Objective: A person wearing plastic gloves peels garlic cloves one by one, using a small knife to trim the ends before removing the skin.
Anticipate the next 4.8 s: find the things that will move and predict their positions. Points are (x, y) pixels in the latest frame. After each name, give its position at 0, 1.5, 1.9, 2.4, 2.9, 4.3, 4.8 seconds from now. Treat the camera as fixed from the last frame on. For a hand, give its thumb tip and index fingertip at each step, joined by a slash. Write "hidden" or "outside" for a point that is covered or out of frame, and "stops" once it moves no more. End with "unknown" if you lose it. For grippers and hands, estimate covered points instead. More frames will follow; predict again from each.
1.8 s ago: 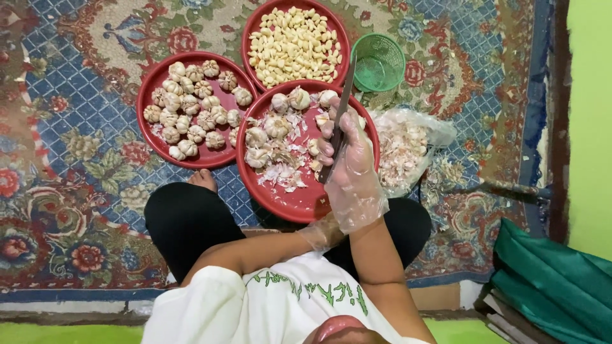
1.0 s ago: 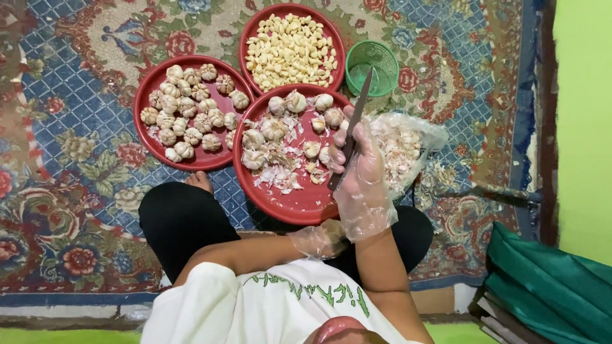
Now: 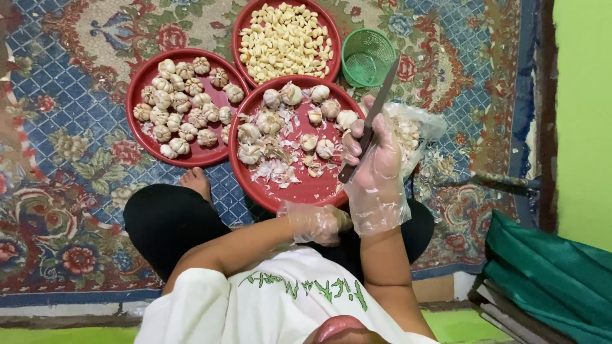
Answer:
small knife with dark handle: (370, 118) (365, 98) (344, 102) (321, 107) (305, 119) (316, 136) (307, 123)
partial white garlic bulb: (308, 142) (322, 96) (310, 97) (311, 107) (301, 114) (298, 131) (301, 134)
left hand: (333, 238)/(345, 230) (322, 89)/(327, 97) (297, 92)/(308, 93) (304, 110)/(305, 90) (315, 129)/(323, 109) (294, 107)/(303, 118) (293, 130)/(300, 128)
right hand: (382, 116)/(371, 96) (349, 117)/(350, 96) (314, 128)/(320, 93) (320, 136)/(326, 104) (308, 148)/(315, 108) (300, 141)/(305, 122) (300, 145)/(301, 123)

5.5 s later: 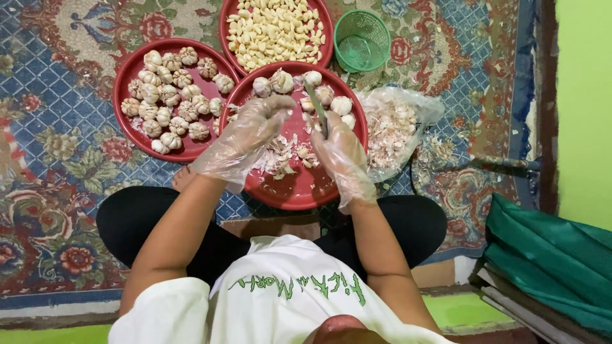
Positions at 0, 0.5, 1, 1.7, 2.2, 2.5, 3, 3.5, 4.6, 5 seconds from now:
small knife with dark handle: (318, 110) (308, 109) (297, 108) (310, 117) (314, 101) (302, 106) (286, 100) (291, 109) (302, 105) (295, 121)
single garlic clove: (286, 111) (283, 107) (289, 109) (287, 111) (281, 82) (289, 96) hidden hidden (293, 99) (289, 96)
left hand: (285, 118)/(295, 103) (287, 104)/(294, 96) (289, 114)/(297, 104) (300, 121)/(298, 105) (285, 102)/(285, 78) (289, 103)/(291, 84) (296, 111)/(304, 90) (294, 116)/(297, 98) (301, 110)/(303, 89) (298, 103)/(292, 84)
right hand: (317, 127)/(317, 128) (312, 115)/(303, 97) (304, 120)/(296, 109) (319, 113)/(314, 114) (318, 113)/(312, 101) (310, 112)/(308, 95) (293, 120)/(294, 92) (297, 121)/(296, 102) (307, 113)/(304, 101) (297, 119)/(294, 89)

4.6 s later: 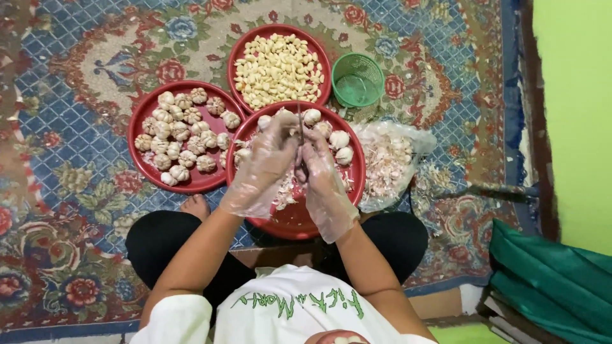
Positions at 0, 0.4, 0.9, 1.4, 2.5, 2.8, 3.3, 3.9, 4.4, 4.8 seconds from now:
small knife with dark handle: (301, 137) (294, 151) (293, 132) (293, 133) (296, 143) (293, 139) (288, 134) (305, 145) (308, 138) (296, 138)
single garlic clove: (293, 132) (289, 129) hidden hidden (289, 127) (288, 126) (286, 124) (284, 121) (288, 134) (289, 138)
left hand: (300, 141)/(302, 123) (297, 135)/(291, 119) (295, 138)/(296, 125) (293, 137)/(295, 124) (294, 133)/(292, 123) (294, 137)/(293, 125) (289, 138)/(293, 127) (286, 129)/(285, 109) (294, 142)/(292, 126) (294, 143)/(293, 132)
right hand: (306, 143)/(303, 133) (296, 149)/(294, 123) (292, 151)/(293, 125) (298, 149)/(298, 129) (305, 146)/(299, 128) (299, 149)/(297, 126) (293, 150)/(293, 129) (314, 138)/(310, 129) (314, 151)/(311, 131) (301, 154)/(301, 133)

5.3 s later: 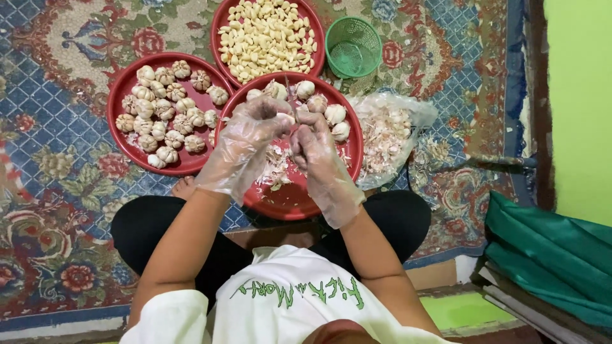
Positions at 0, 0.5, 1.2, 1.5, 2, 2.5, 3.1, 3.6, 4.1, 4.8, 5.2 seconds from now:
small knife with dark handle: (292, 115) (293, 118) (299, 133) (301, 151) (328, 157) (314, 167) (306, 142) (309, 137) (283, 127) (302, 109) (324, 114)
single garlic clove: (285, 119) (285, 116) (255, 116) (249, 117) hidden hidden hidden hidden hidden hidden hidden
small cluster of garlic cloves: hidden hidden (301, 110) (301, 110) hidden hidden (293, 116) (289, 123) hidden hidden hidden
left hand: (294, 126)/(292, 110) (301, 120)/(297, 106) (253, 107)/(256, 98) (241, 111)/(247, 107) (300, 120)/(309, 100) (294, 121)/(297, 120) (284, 110)/(295, 97) (284, 123)/(294, 113) (303, 136)/(308, 129) (299, 122)/(296, 113) (277, 117)/(287, 87)
right hand: (302, 125)/(301, 122) (301, 124)/(300, 123) (308, 132)/(302, 126) (308, 151)/(304, 148) (334, 149)/(333, 152) (321, 160)/(318, 161) (310, 136)/(306, 119) (287, 141)/(302, 111) (291, 147)/(282, 120) (297, 131)/(291, 113) (327, 129)/(329, 122)

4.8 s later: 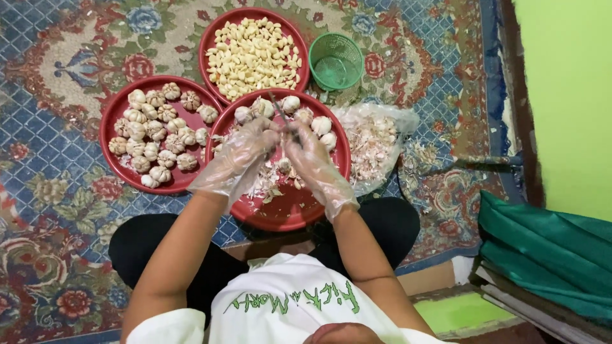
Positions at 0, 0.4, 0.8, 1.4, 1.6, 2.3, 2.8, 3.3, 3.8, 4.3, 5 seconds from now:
small knife with dark handle: (286, 122) (308, 126) (296, 123) (274, 116) (277, 118) (281, 134) (280, 138) (293, 133) (289, 134) (296, 131) (286, 133)
single garlic clove: hidden (262, 121) (271, 116) (269, 115) (272, 116) (277, 135) (277, 140) (272, 136) (277, 132) (258, 122) (251, 113)
left hand: (283, 136)/(280, 127) (261, 132)/(269, 103) (276, 127)/(271, 83) (267, 116)/(268, 108) (272, 116)/(271, 114) (276, 136)/(279, 127) (275, 138)/(280, 133) (264, 130)/(270, 120) (286, 140)/(282, 121) (246, 124)/(262, 113) (246, 115)/(253, 98)
right hand: (282, 144)/(276, 127) (311, 140)/(315, 134) (289, 125)/(279, 117) (285, 127)/(273, 106) (288, 128)/(275, 108) (284, 142)/(278, 131) (281, 143)/(278, 135) (303, 127)/(295, 140) (299, 132)/(300, 140) (306, 127)/(306, 138) (294, 136)/(293, 132)

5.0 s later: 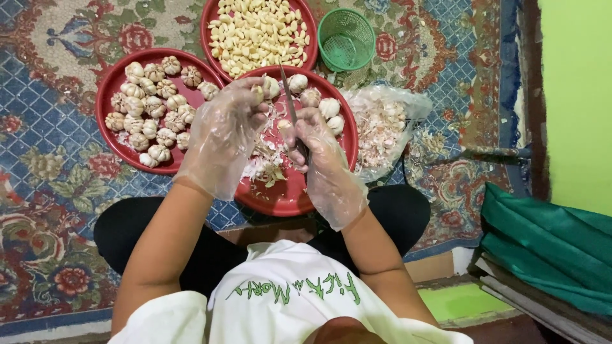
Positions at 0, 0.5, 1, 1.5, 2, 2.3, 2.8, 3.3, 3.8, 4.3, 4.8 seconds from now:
small knife with dark handle: (293, 117) (293, 115) (283, 119) (273, 106) (278, 108) (296, 102) (286, 107) (275, 112) (272, 112) (270, 113) (287, 135)
single garlic clove: (257, 93) (264, 103) (273, 115) (273, 110) (270, 114) (269, 119) (255, 96) (268, 102) (270, 102) (271, 105) (273, 108)
left hand: (252, 95)/(259, 77) (268, 108)/(275, 107) (264, 106)/(270, 103) (256, 107)/(261, 87) (266, 110)/(274, 100) (263, 116)/(277, 97) (248, 101)/(258, 79) (265, 105)/(266, 89) (266, 110)/(269, 92) (273, 109)/(276, 98) (275, 108)/(276, 98)
right hand: (300, 120)/(300, 115) (302, 116)/(292, 102) (291, 123)/(281, 107) (286, 125)/(284, 116) (287, 127)/(286, 115) (304, 114)/(305, 106) (303, 116)/(296, 104) (284, 123)/(276, 92) (281, 132)/(277, 96) (281, 131)/(278, 100) (292, 123)/(281, 107)

